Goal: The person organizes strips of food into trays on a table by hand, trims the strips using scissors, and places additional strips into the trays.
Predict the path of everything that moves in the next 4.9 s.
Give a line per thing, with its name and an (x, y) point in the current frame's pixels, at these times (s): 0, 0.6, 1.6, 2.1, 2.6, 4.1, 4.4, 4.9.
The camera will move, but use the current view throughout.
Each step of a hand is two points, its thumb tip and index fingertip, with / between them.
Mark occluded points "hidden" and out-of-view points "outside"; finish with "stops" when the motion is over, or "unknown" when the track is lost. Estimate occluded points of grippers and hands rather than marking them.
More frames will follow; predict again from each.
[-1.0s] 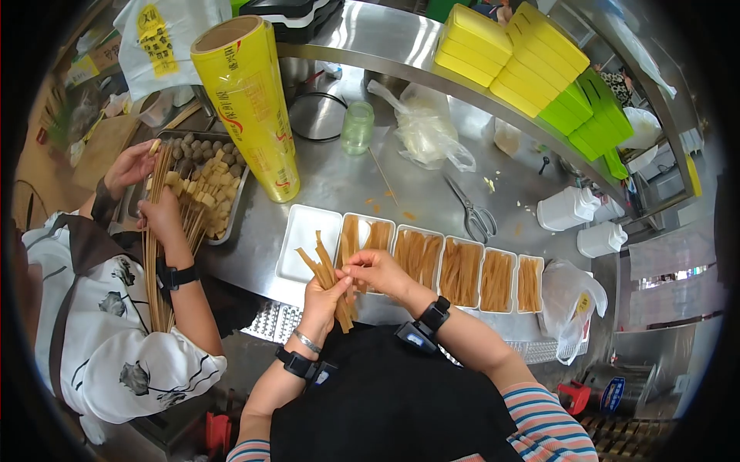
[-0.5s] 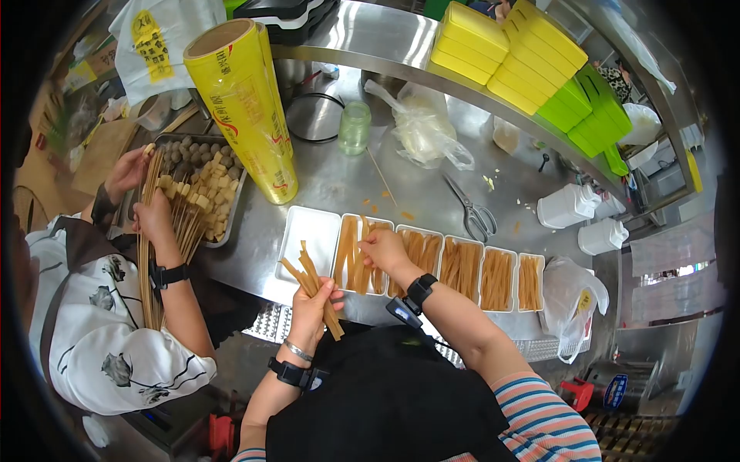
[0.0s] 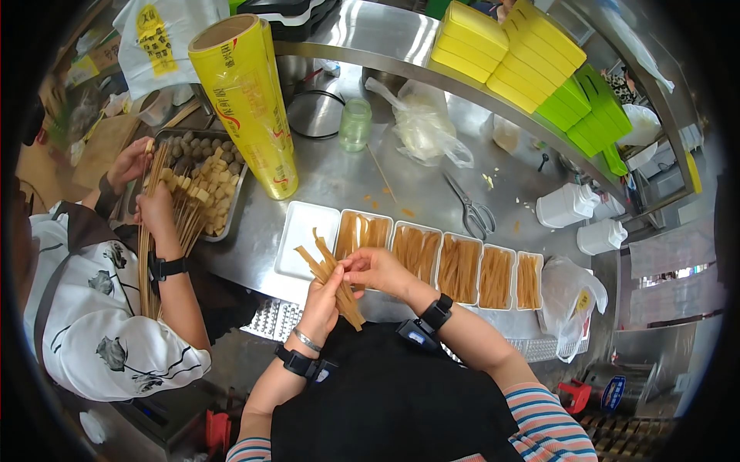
bunch of tan food strips: (334, 281) (324, 282) (319, 286) (321, 283) (323, 276) (327, 292) (320, 294) (318, 292)
tan food strip: hidden hidden hidden hidden hidden (353, 296) (347, 299) (360, 269)
left hand: (338, 263)/(351, 261) (331, 265)/(340, 262) (324, 269)/(333, 262) (329, 263)/(343, 257) (331, 260)/(350, 252) (333, 267)/(349, 261) (325, 269)/(340, 263) (323, 266)/(339, 262)
right hand: (345, 271)/(343, 265) (354, 259)/(357, 257) (353, 249)/(357, 256) (357, 262)/(356, 264) (346, 275)/(345, 274) (356, 264)/(358, 266) (364, 256)/(368, 254) (352, 256)/(354, 254)

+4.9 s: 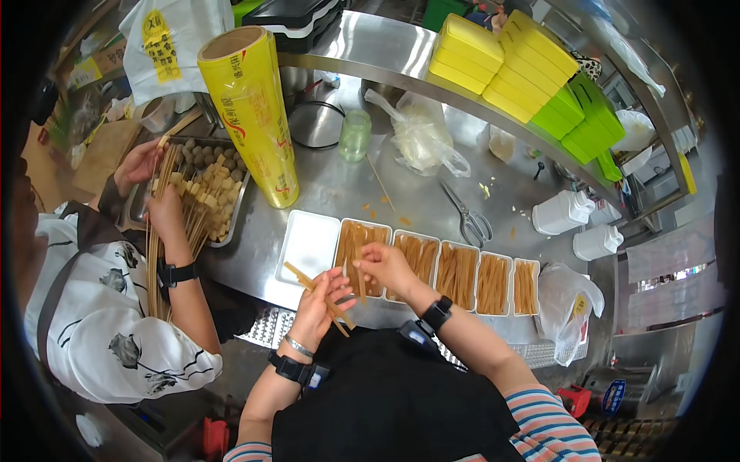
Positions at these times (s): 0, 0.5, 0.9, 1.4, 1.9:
bunch of tan food strips: (320, 297) (313, 290) (318, 243) (307, 243) (298, 272)
left hand: (326, 271)/(341, 268) (312, 267)/(327, 264) (325, 234)/(333, 238) (315, 227)/(320, 230) (319, 245)/(317, 254)
right hand: (353, 262)/(355, 260) (355, 268)/(355, 265) (390, 285)/(389, 285) (428, 295)/(425, 295) (442, 294)/(437, 293)

